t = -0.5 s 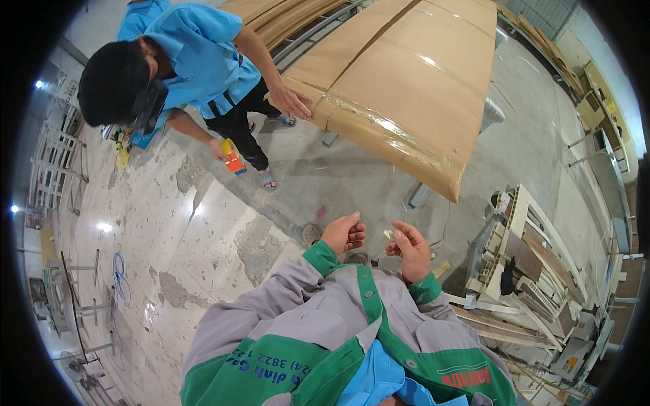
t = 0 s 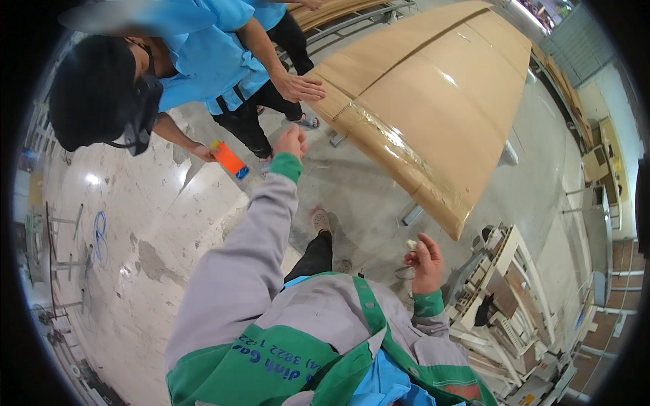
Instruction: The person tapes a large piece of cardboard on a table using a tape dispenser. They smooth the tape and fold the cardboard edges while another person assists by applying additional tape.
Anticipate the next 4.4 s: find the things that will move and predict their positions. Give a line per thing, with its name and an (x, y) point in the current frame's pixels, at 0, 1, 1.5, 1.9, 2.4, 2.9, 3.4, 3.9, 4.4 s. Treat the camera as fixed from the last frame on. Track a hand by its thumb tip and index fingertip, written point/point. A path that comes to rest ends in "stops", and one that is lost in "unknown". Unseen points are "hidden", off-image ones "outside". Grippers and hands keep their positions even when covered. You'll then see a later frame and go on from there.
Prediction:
large cardboard-wrapped panel: (432, 107) (415, 83) (415, 83) (416, 85) (414, 82) (418, 83) (435, 74) stops
left hand: (296, 125)/(297, 128) (315, 96)/(304, 103) (330, 104)/(312, 106) (330, 103)/(329, 119) (329, 105)/(329, 121) (327, 105)/(329, 119) (324, 110)/(326, 118) stops
right hand: (421, 244)/(419, 235) (460, 186)/(483, 193) stops

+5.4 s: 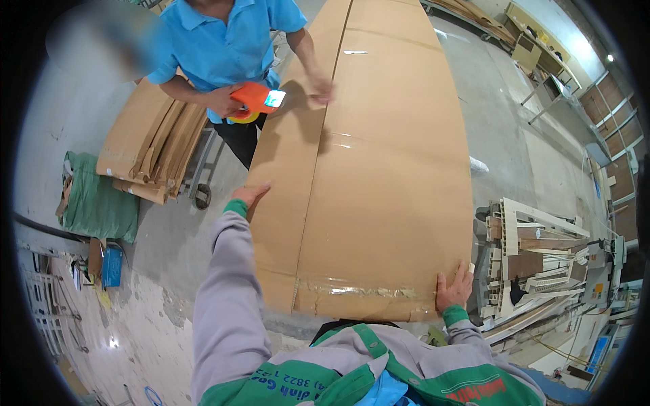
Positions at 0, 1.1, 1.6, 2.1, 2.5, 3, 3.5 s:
large cardboard-wrapped panel: (366, 137) (357, 151) stops
left hand: (269, 184)/(255, 182) (278, 159)/(282, 160) (282, 159)/(286, 160) stops
right hand: (441, 277)/(466, 262) (367, 251)/(403, 238) unknown

